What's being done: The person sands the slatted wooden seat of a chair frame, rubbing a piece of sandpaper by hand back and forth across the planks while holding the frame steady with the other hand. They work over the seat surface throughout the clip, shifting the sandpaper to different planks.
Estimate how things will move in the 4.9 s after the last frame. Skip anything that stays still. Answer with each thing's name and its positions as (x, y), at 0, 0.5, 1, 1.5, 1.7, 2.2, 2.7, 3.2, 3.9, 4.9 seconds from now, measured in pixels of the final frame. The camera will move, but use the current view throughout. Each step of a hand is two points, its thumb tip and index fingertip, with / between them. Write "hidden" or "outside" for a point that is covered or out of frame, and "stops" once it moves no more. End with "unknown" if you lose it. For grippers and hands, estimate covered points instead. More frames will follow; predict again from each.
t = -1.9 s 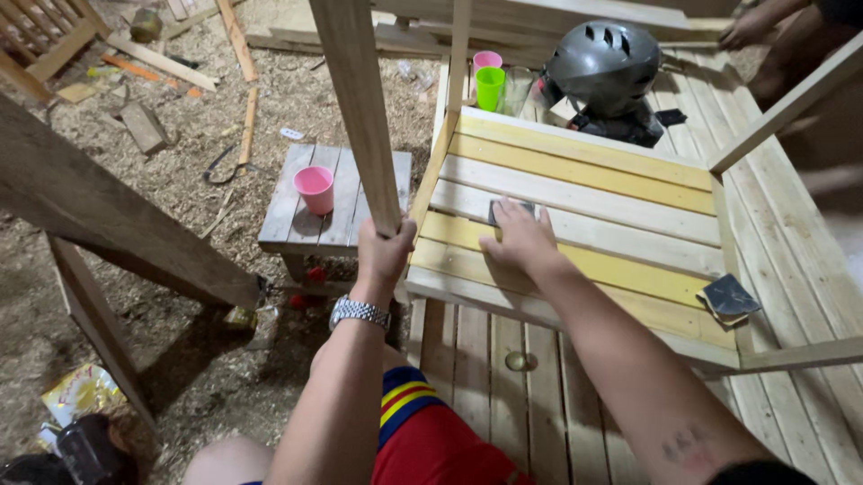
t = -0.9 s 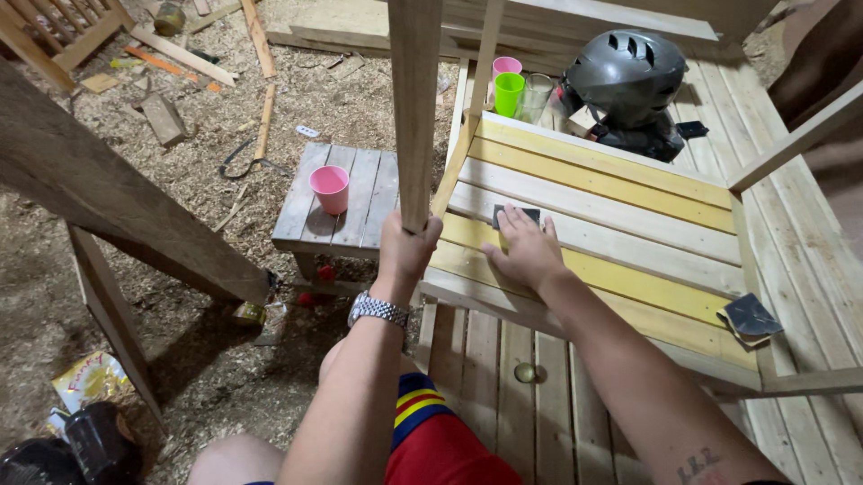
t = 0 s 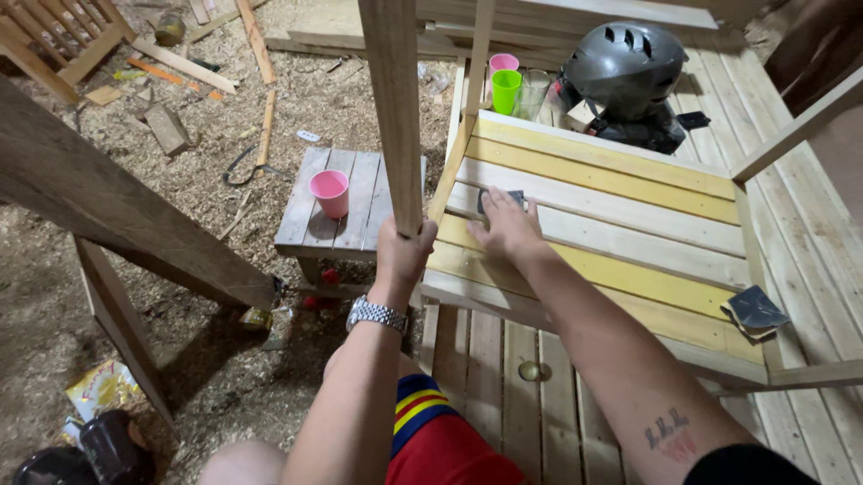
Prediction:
dark folded sandpaper piece: (500, 202) (493, 199) (512, 205) (565, 235) (597, 239) (611, 226) (612, 235) (635, 246) (647, 271) (684, 279)
right hand: (470, 226)/(488, 193) (461, 221)/(479, 187) (485, 225)/(499, 195) (574, 223)/(574, 225) (612, 220)/(624, 218) (587, 247)/(597, 225) (588, 253)/(600, 234) (610, 258)/(626, 242) (624, 280)/(643, 263) (665, 287)/(680, 272)

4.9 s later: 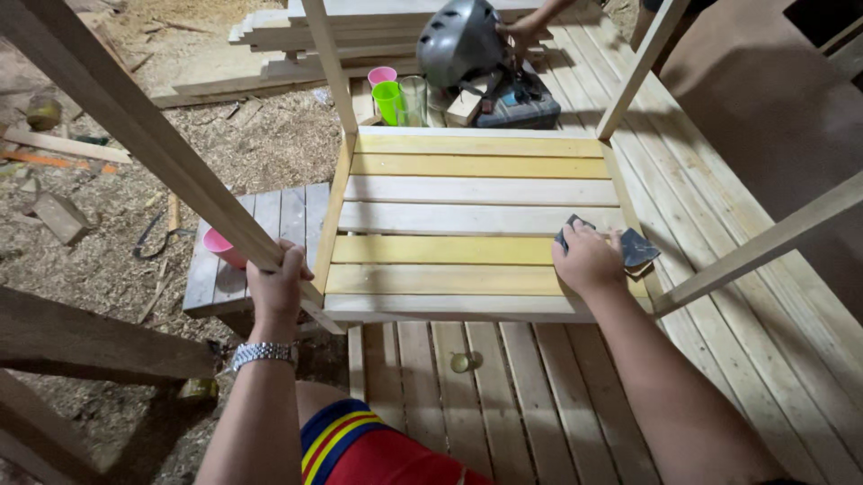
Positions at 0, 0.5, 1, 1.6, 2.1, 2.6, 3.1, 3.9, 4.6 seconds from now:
dark folded sandpaper piece: (572, 232) (578, 234) (584, 235) (598, 227) (595, 228) (502, 217) (585, 220) (494, 209) (430, 217)
right hand: (557, 243)/(568, 227) (563, 244)/(573, 231) (571, 244)/(590, 222) (579, 234)/(600, 214) (568, 236)/(596, 224) (491, 240)/(499, 226) (558, 233)/(576, 228) (475, 226)/(484, 211) (412, 242)/(424, 214)

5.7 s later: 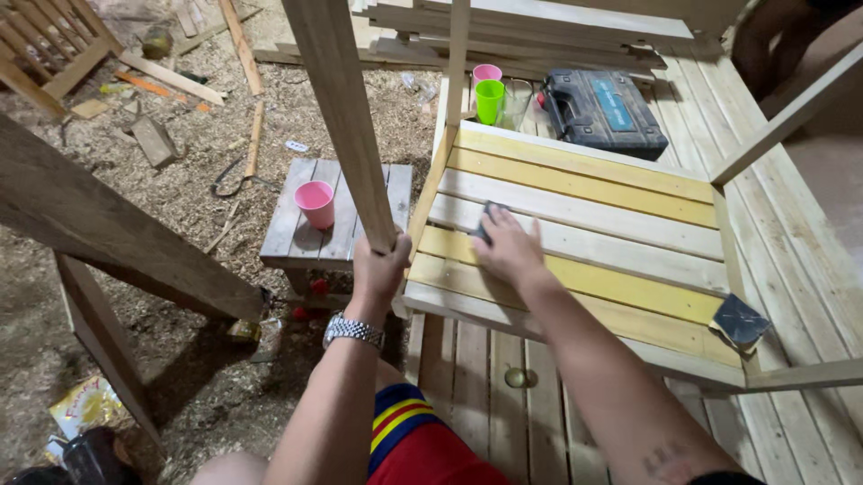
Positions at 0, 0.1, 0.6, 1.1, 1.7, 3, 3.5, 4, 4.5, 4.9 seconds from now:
dark folded sandpaper piece: (489, 222) (514, 224) (472, 222) (500, 223) (532, 233) (451, 216) (519, 234) (621, 255) (622, 264) (634, 273)
right hand: (476, 240)/(484, 212) (498, 244)/(508, 217) (448, 246)/(466, 214) (515, 213)/(512, 217) (509, 251)/(526, 228) (442, 243)/(447, 214) (495, 254)/(511, 230) (595, 265)/(609, 248) (597, 277)/(609, 258) (589, 287)/(619, 267)

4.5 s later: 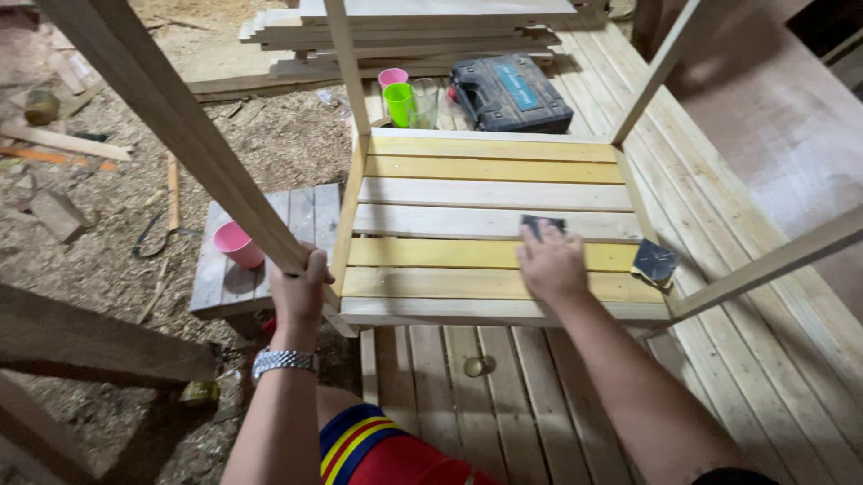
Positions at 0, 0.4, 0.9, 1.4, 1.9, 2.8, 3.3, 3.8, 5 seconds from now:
dark folded sandpaper piece: (542, 228) (554, 233) (575, 229) (583, 235) (585, 235) (510, 249) (494, 260) (564, 263) (582, 272)
right hand: (523, 245)/(531, 225) (518, 256)/(542, 231) (545, 245)/(557, 224) (549, 255)/(565, 231) (552, 255)/(569, 231) (488, 279)/(498, 257) (456, 290)/(484, 256) (515, 282)/(547, 256) (568, 287)/(568, 270)

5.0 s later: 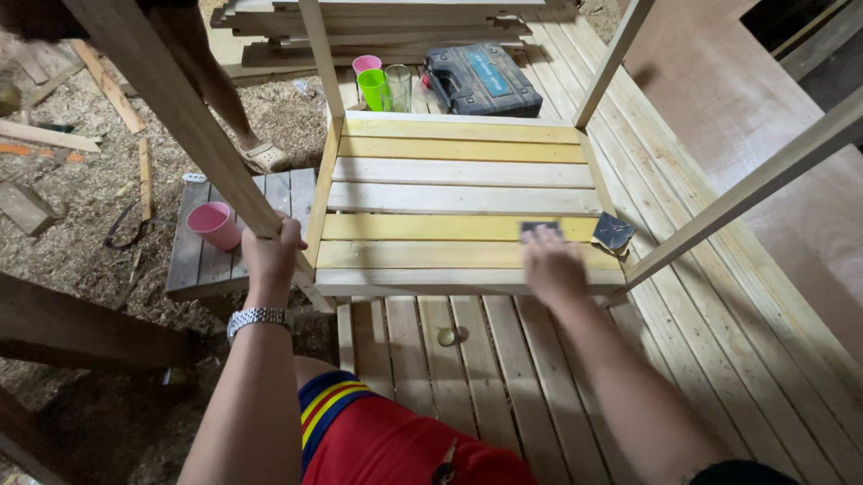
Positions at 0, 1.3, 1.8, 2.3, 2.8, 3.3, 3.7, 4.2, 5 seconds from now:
dark folded sandpaper piece: (539, 232) (545, 219) (566, 226) (528, 236) (480, 231) (464, 227) (436, 222) (384, 220) (377, 219)
right hand: (526, 246)/(528, 232) (523, 238)/(537, 218) (548, 242)/(553, 224) (520, 257)/(519, 242) (452, 262)/(473, 233) (433, 257)/(452, 228) (417, 250)/(428, 225) (349, 261)/(376, 226) (348, 252)/(367, 226)

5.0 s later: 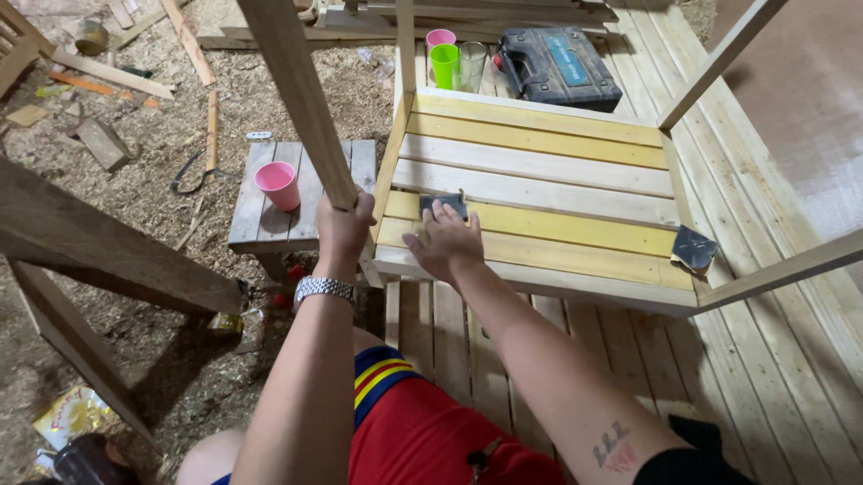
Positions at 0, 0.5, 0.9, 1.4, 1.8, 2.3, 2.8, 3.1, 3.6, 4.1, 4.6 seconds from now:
dark folded sandpaper piece: (442, 206) (505, 216) (464, 214) (435, 200) (420, 204) (412, 196) (404, 198) (406, 190) (405, 189) (422, 195) (410, 206)
right hand: (411, 236)/(430, 211) (479, 229)/(487, 233) (445, 239)/(449, 218) (404, 239)/(420, 201) (396, 243)/(407, 208) (390, 236)/(399, 205) (386, 238)/(388, 204) (385, 224)/(387, 197) (392, 216)/(393, 195) (422, 195)/(424, 199) (414, 224)/(410, 209)

